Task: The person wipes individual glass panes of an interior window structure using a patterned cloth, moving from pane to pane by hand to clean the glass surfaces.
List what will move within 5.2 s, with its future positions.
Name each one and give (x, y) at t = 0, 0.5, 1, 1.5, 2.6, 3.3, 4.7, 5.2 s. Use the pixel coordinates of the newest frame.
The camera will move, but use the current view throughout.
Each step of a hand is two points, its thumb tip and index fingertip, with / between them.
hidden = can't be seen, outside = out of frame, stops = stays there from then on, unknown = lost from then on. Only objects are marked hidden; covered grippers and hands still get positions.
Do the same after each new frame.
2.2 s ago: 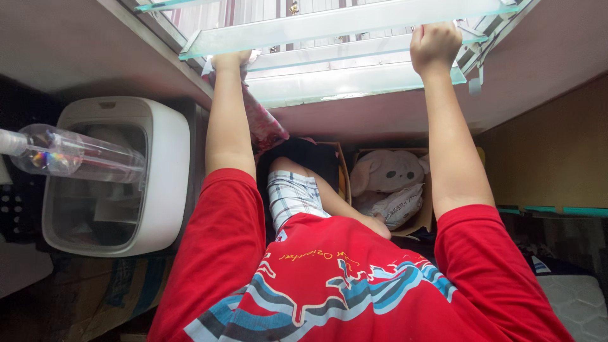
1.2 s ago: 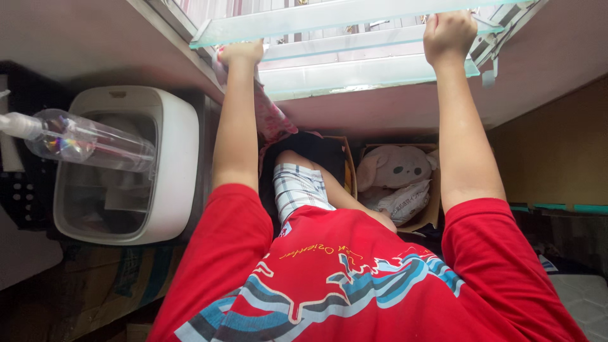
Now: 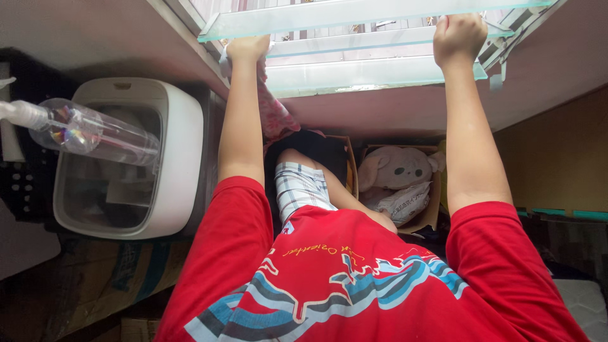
pink and white patterned cloth: (269, 100) (276, 94) (318, 71) (380, 65) (407, 86) (412, 85) (419, 92) (419, 85)
left hand: (268, 19)/(256, 15) (286, 27)/(270, 35) (380, 28)/(365, 44) (468, 15)/(442, 49) (463, 63)/(468, 49) (461, 50)/(461, 38) (466, 40)/(456, 42) (459, 47)/(451, 41)
right hand: (446, 23)/(446, 28) (446, 23)/(447, 25) (439, 37)/(440, 34) (427, 52)/(450, 39) (472, 50)/(476, 62) (474, 54)/(475, 55) (471, 58)/(471, 60) (470, 52)/(472, 57)

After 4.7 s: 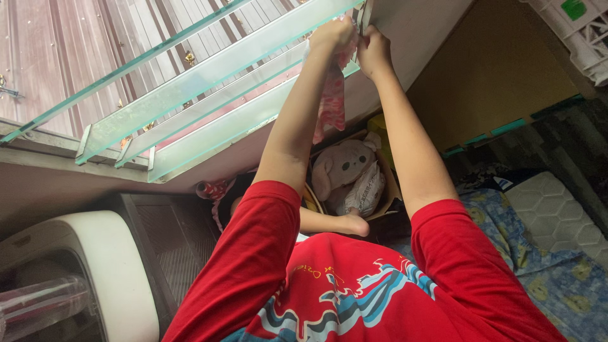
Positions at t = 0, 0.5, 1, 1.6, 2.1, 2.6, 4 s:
left hand: (349, 21)/(344, 25) (346, 31)/(338, 28) (341, 26)/(336, 25) (343, 15)/(335, 12) (348, 40)/(343, 37) (362, 38)/(360, 23) (347, 29)/(345, 15)
right hand: (360, 38)/(362, 38) (357, 33)/(361, 36) (354, 34)/(358, 35) (356, 34)/(363, 38) (356, 30)/(364, 36) (358, 30)/(359, 35) (360, 30)/(359, 25)

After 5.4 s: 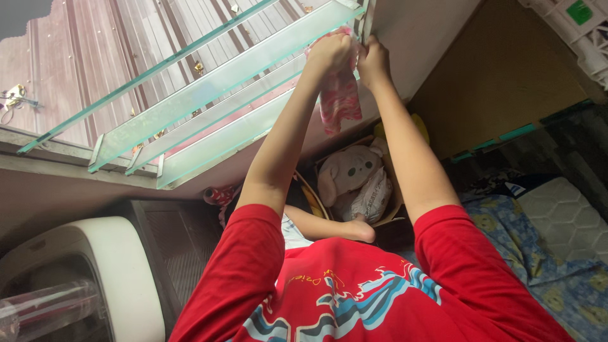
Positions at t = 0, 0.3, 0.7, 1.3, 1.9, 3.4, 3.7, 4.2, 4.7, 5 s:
pink and white patterned cloth: (340, 84) (340, 88) (341, 84) (295, 106) (201, 157) (365, 138) (347, 63) (329, 113) (322, 99) (327, 106)
left hand: (346, 52)/(341, 51) (345, 23)/(341, 19) (345, 28)/(343, 31) (271, 68)/(274, 76) (164, 125)/(166, 129) (240, 148)/(233, 142) (246, 158)/(223, 146) (243, 155)/(215, 148) stops
right hand: (359, 44)/(364, 47) (359, 44)/(365, 47) (358, 43)/(364, 47) (359, 35)/(367, 38) (357, 101)/(362, 110) (392, 75)/(390, 71) (347, 66)/(349, 61) (316, 94)/(314, 90) (296, 91)/(295, 88) (337, 78)/(339, 81)

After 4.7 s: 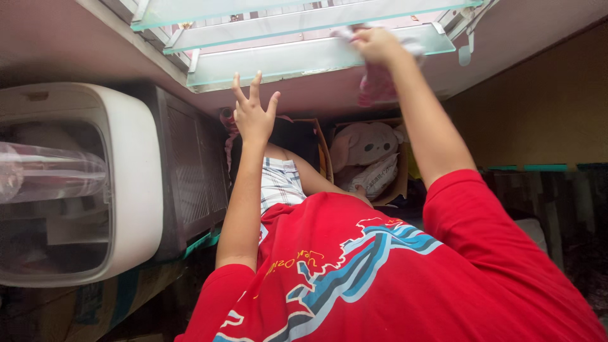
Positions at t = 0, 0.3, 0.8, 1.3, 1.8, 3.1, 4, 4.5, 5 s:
pink and white patterned cloth: (376, 65) (378, 74) (387, 48) (371, 65) (370, 70) (390, 47) (274, 67) (249, 60) (245, 63)
left hand: (279, 95)/(259, 73) (275, 94)/(258, 71) (278, 99)/(257, 70) (286, 100)/(261, 69) (278, 101)/(260, 69) (277, 104)/(260, 71) (250, 103)/(213, 81) (234, 114)/(230, 101) (228, 112)/(226, 100)
right hand: (355, 45)/(352, 41) (404, 48)/(401, 53) (366, 42)/(365, 37) (364, 33)/(367, 30) (387, 39)/(392, 34) (346, 46)/(342, 38) (255, 71)/(246, 64) (200, 60)/(208, 62) (198, 62)/(200, 66)

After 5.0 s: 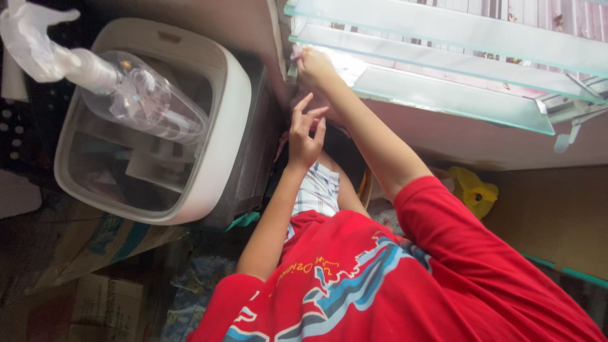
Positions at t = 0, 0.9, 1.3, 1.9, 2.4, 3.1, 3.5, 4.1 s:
pink and white patterned cloth: (340, 74) (337, 79) (331, 95) (322, 101) (318, 92) (318, 87) (321, 90) (324, 71)
left hand: (321, 119)/(325, 108) (323, 101)/(312, 90) (311, 94)/(309, 92) (316, 97)/(315, 95) (315, 91)/(311, 94) (320, 92)/(315, 97) (319, 93)/(317, 97) (319, 75)/(307, 79)
right hand: (299, 57)/(297, 59) (311, 52)/(307, 45) (303, 67)/(296, 64) (311, 73)/(294, 63) (307, 67)/(289, 60) (313, 61)/(307, 59) (314, 69)/(294, 62) (314, 40)/(315, 37)

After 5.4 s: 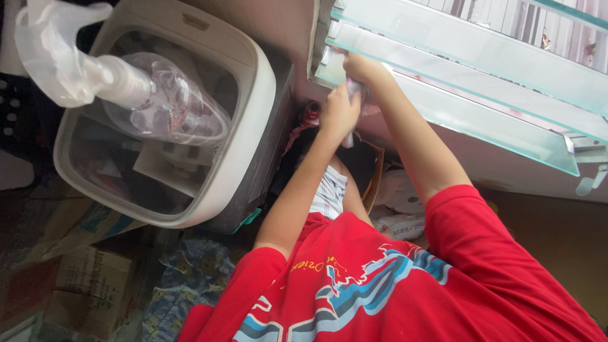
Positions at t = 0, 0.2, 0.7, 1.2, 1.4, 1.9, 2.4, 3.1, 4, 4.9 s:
pink and white patterned cloth: (354, 88) (354, 85) (389, 103) (364, 110) (399, 114) (445, 123) (437, 110) (375, 92) (463, 132) (428, 104)
left hand: (356, 90)/(344, 89) (359, 93)/(348, 91) (377, 130)/(374, 125) (337, 122)/(327, 114) (350, 121)/(353, 110) (402, 103)/(395, 96) (404, 98)/(388, 82) (363, 75)/(353, 61) (463, 130)/(460, 110) (409, 93)/(399, 73)
right hand: (349, 57)/(337, 48) (343, 54)/(340, 49) (372, 78)/(360, 69) (337, 86)/(338, 70) (410, 99)/(419, 89) (501, 151)/(506, 146) (478, 122)/(495, 120) (395, 97)/(413, 84) (478, 129)/(490, 122) (450, 108)/(463, 94)

